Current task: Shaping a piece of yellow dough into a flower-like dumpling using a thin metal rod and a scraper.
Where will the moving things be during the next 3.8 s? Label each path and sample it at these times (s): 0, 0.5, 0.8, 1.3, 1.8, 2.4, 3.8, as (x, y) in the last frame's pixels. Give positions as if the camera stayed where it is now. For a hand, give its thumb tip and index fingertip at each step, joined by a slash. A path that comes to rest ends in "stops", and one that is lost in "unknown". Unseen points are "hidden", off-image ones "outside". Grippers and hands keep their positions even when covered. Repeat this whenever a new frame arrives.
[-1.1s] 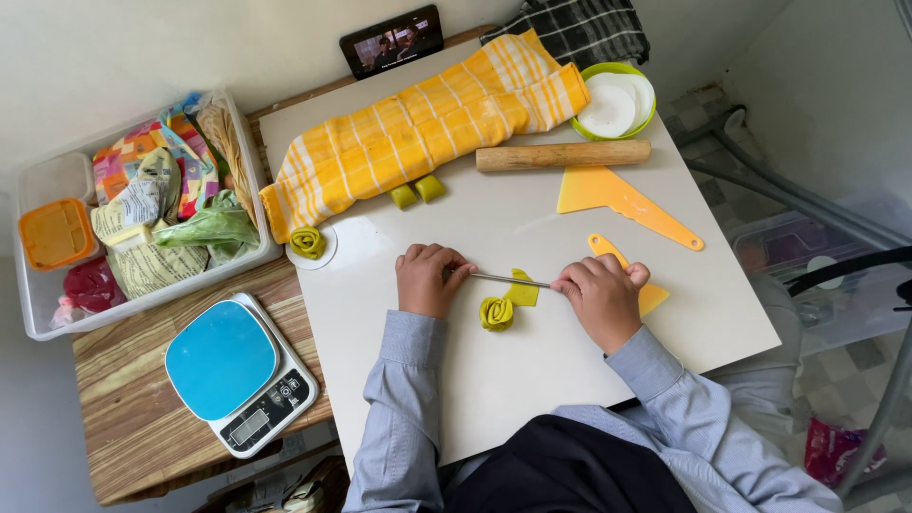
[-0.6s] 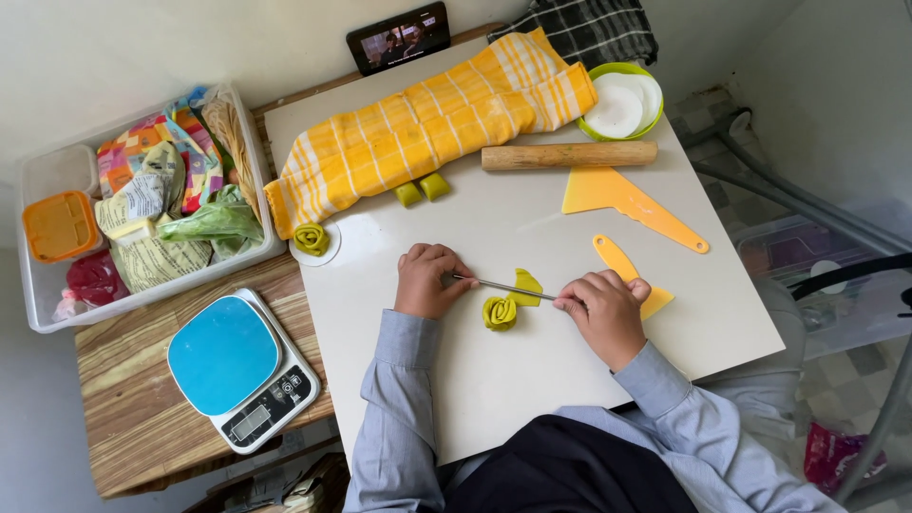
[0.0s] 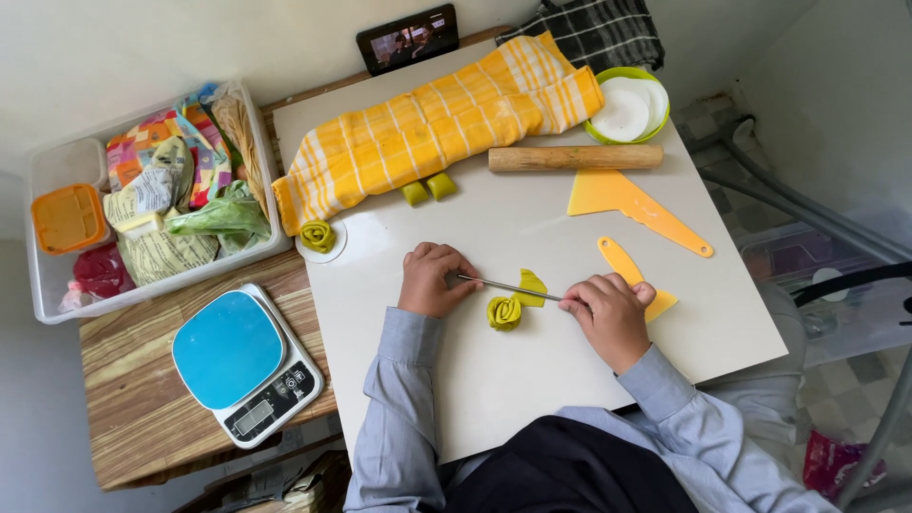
thin metal rod: (517, 289) (522, 281) (520, 281) (520, 279) (518, 284) (518, 276) (519, 270)
left hand: (483, 285)/(471, 277) (484, 271)/(471, 270) (486, 277)/(471, 272) (482, 272)/(471, 271) (480, 281)/(471, 276) (481, 269)/(470, 269) (478, 259)/(469, 262)
right hand: (560, 301)/(570, 301) (565, 283)/(574, 284) (561, 290)/(571, 290) (561, 280)/(571, 280) (558, 294)/(568, 294) (559, 277)/(567, 277) (560, 270)/(570, 270)

